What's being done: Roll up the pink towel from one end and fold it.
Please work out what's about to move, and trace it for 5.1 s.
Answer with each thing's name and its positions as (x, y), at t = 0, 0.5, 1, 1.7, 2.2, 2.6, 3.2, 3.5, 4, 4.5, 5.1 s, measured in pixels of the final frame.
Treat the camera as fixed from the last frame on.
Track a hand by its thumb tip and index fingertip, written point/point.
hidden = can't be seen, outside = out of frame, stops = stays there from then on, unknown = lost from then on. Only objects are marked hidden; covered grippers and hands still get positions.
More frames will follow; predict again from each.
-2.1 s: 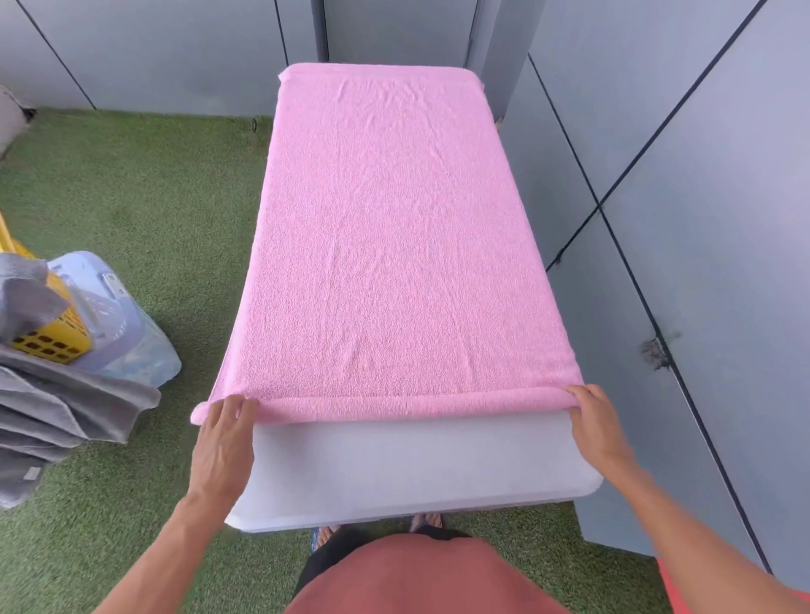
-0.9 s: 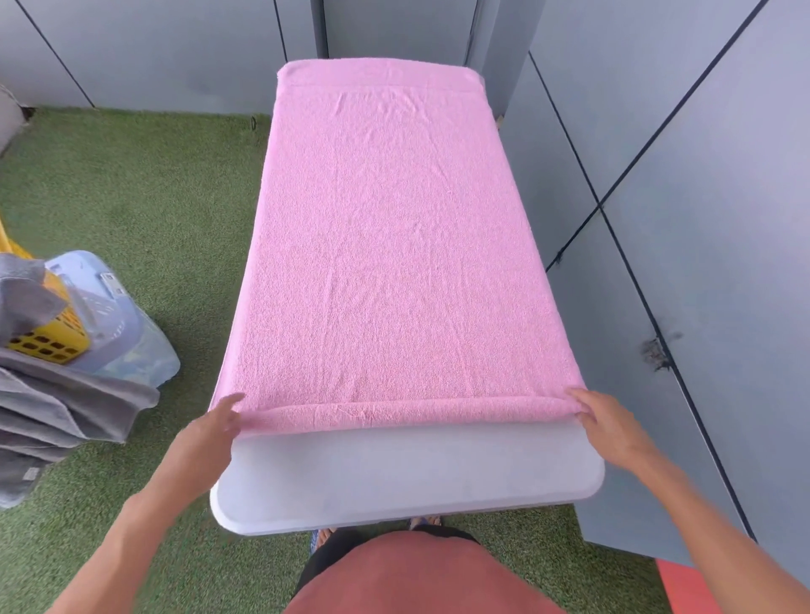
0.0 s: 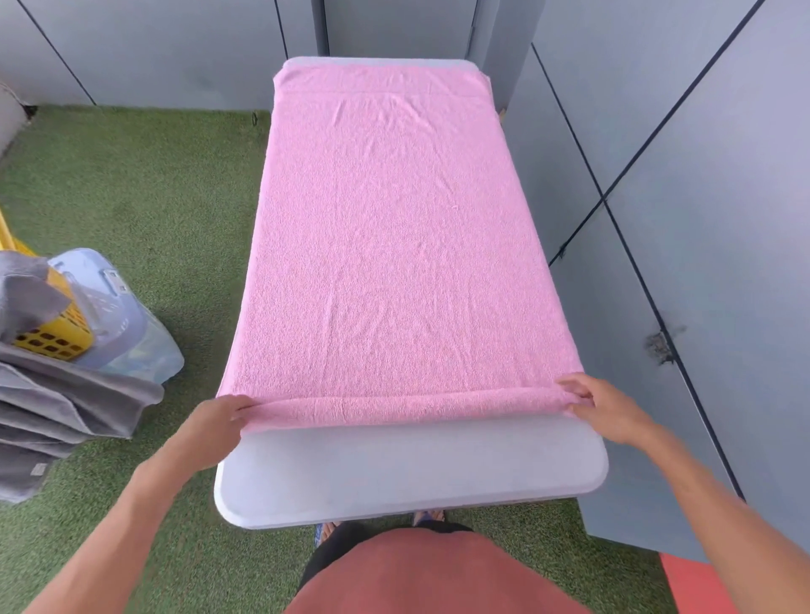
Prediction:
pink towel: (391, 234) (392, 226) (392, 235) (393, 230) (392, 239) (391, 238) (393, 246) (392, 251) (393, 258) (394, 273) (393, 265)
left hand: (237, 417)/(253, 405) (244, 423)/(262, 390) (240, 402)/(249, 385) (242, 405)/(257, 394) (249, 413)/(260, 391) (246, 402)/(264, 382) (259, 415)/(263, 377) (252, 406)/(264, 382) (262, 422)/(262, 389) (253, 406)/(270, 387) (259, 403)/(265, 378)
right hand: (569, 412)/(555, 390) (559, 401)/(550, 371) (564, 392)/(560, 376) (574, 395)/(556, 376) (555, 403)/(556, 384) (570, 397)/(561, 382) (544, 414)/(551, 376) (565, 401)/(552, 376) (547, 415)/(553, 380) (570, 402)/(549, 381) (554, 402)/(544, 370)

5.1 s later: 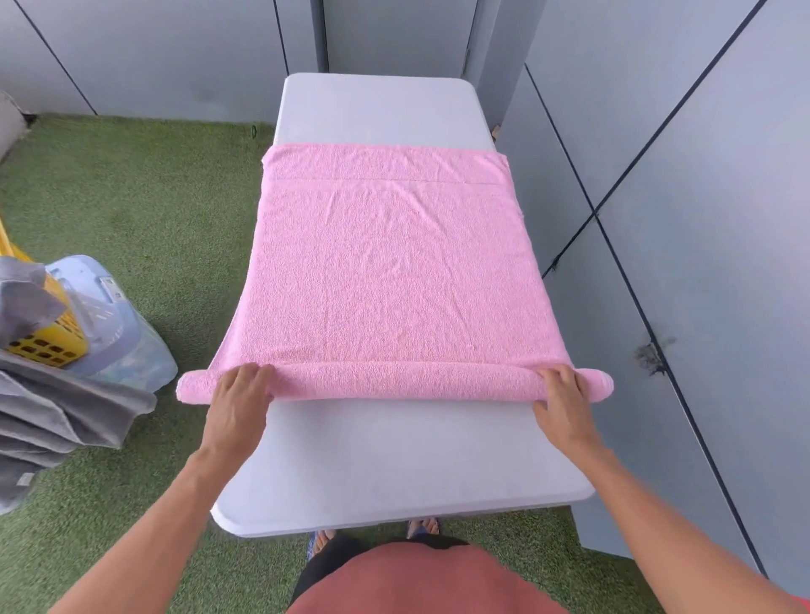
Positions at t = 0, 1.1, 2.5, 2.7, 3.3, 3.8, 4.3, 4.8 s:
pink towel: (391, 275) (389, 283) (393, 309) (395, 311) (394, 328) (395, 319) (396, 337) (397, 343)
left hand: (255, 409)/(263, 385) (253, 403)/(264, 391) (254, 395)/(259, 387) (276, 428)/(275, 386) (263, 401)/(276, 389) (283, 412)/(284, 376) (268, 389)/(275, 377) (288, 415)/(287, 394)
right hand: (547, 410)/(538, 378) (547, 405)/(537, 377) (554, 387)/(550, 377) (525, 423)/(539, 384) (534, 405)/(537, 381) (525, 403)/(527, 368) (533, 383)/(535, 369) (513, 412)/(520, 388)

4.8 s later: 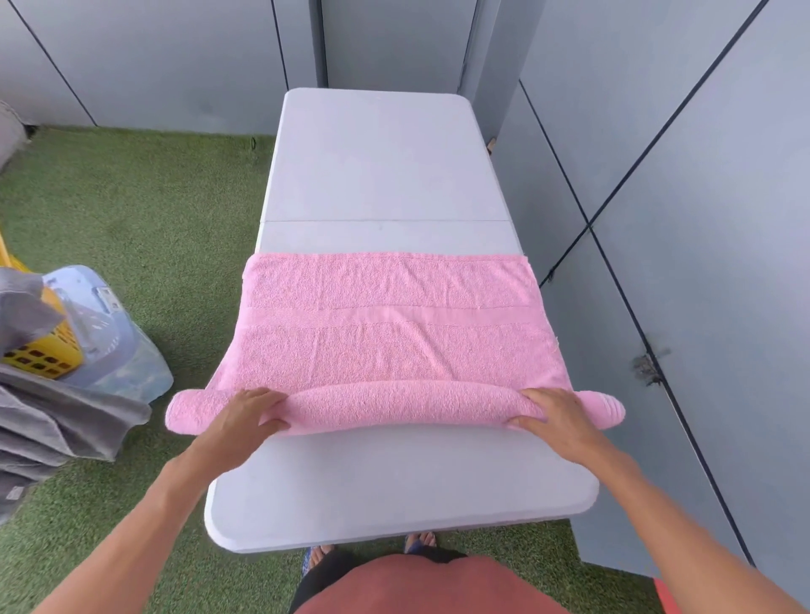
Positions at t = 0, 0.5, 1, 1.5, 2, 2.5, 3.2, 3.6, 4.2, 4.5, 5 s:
pink towel: (395, 354) (394, 351) (394, 367) (392, 356) (395, 375) (398, 394) (395, 404) (396, 381) (421, 381) (431, 377) (414, 371)
left hand: (285, 427)/(284, 406) (290, 440)/(285, 391) (262, 396)/(275, 378) (273, 418)/(277, 385) (282, 423)/(284, 373) (270, 400)/(279, 378) (273, 417)/(277, 378) (279, 398)/(272, 379) (417, 403)/(393, 421) (418, 395)/(397, 414) (407, 397)/(378, 410)
right hand: (511, 424)/(518, 400) (504, 423)/(504, 381) (517, 396)/(510, 368) (502, 398)/(506, 372) (502, 413)/(506, 372) (514, 401)/(517, 367) (515, 405)/(522, 371) (522, 388)/(541, 390) (441, 401)/(466, 367) (445, 411)/(469, 368) (384, 430)/(446, 369)

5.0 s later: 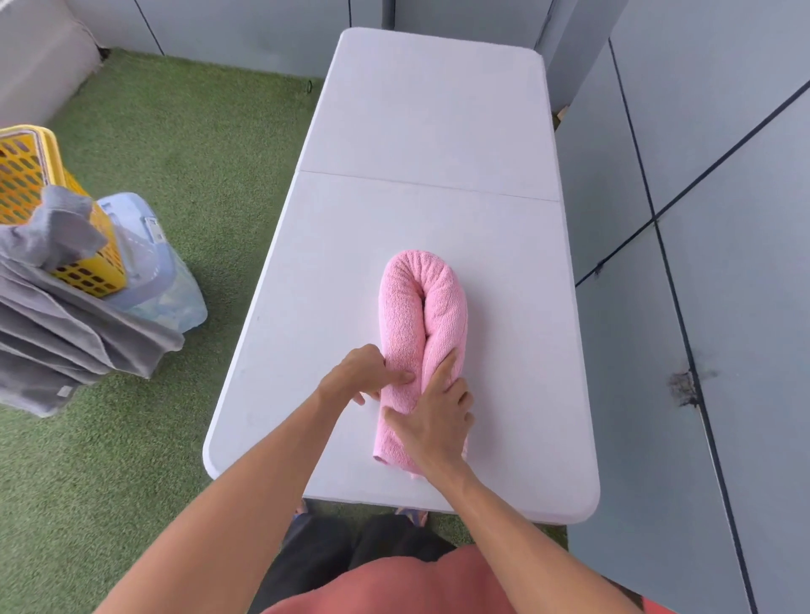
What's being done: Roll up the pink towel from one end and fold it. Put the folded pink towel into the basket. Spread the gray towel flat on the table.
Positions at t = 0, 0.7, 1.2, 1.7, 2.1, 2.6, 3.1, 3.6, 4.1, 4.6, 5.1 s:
pink towel: (421, 351) (16, 336) outside outside (10, 215) outside outside outside outside hidden hidden
gray towel: (61, 323) (61, 323) (61, 323) (61, 323) (61, 323) (46, 303) outside outside (116, 134) (183, 56) outside
left hand: (412, 375)/(382, 382) outside outside outside outside outside outside outside outside outside outside
right hand: (383, 404)/(458, 353) outside/(78, 300) outside outside/(8, 174) (4, 253)/(51, 215) outside outside outside outside outside outside

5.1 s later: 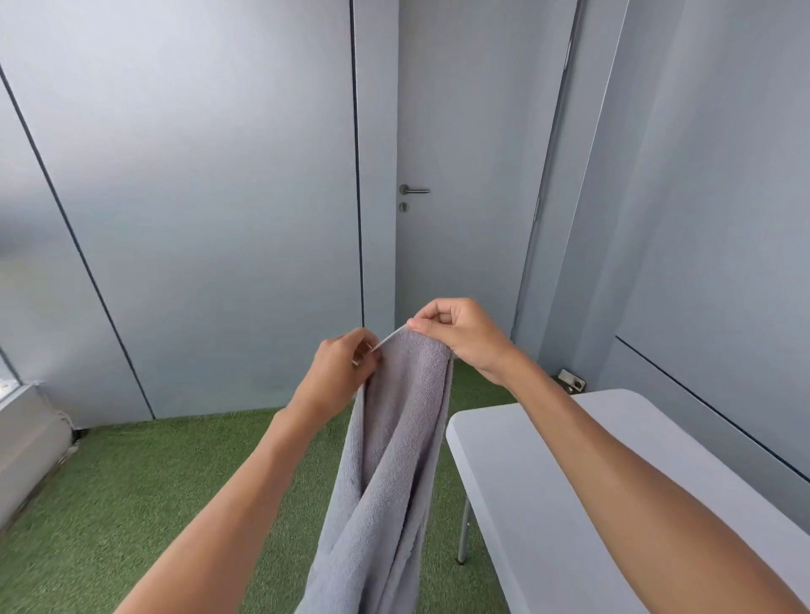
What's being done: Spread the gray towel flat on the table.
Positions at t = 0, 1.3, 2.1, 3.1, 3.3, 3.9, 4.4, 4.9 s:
gray towel: (386, 487) (415, 337) (399, 349) (394, 360) (391, 353) (389, 346) (390, 361) (402, 389)
left hand: (375, 356)/(376, 356) (371, 303)/(374, 301) (367, 299)/(367, 303) (375, 310)/(369, 316) (346, 297)/(349, 301) (384, 305)/(389, 300) (340, 295)/(337, 304) (369, 330)/(373, 335)
right hand: (410, 325)/(414, 330) (415, 269)/(415, 274) (396, 308)/(398, 306) (380, 304)/(383, 310) (402, 319)/(411, 332) (386, 296)/(393, 303) (443, 353)/(462, 357) (506, 365)/(500, 366)

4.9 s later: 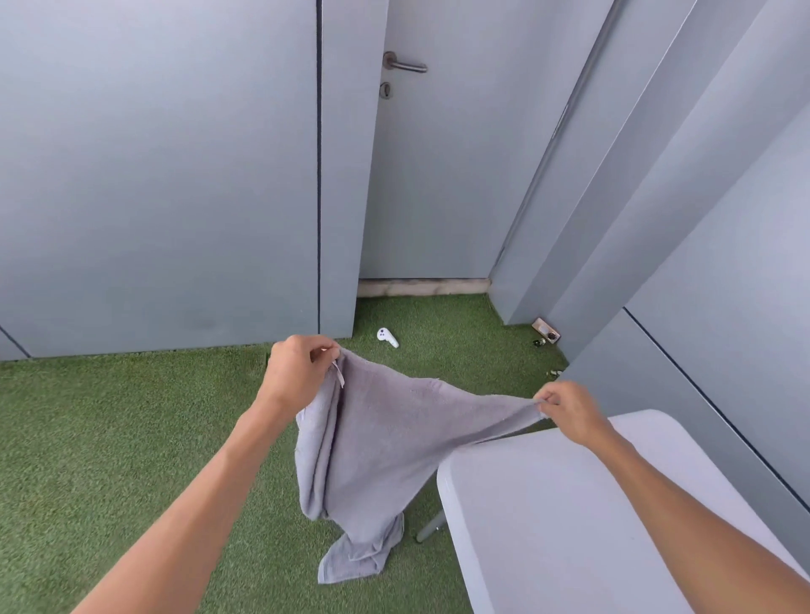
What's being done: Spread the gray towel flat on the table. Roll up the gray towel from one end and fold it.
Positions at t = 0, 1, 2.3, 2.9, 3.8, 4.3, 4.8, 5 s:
gray towel: (386, 449) (539, 425) outside outside outside outside outside outside
left hand: (336, 353)/(342, 364) (458, 455)/(458, 453) outside outside unknown
right hand: (544, 407)/(538, 410) (696, 429)/(693, 431) outside outside outside unknown

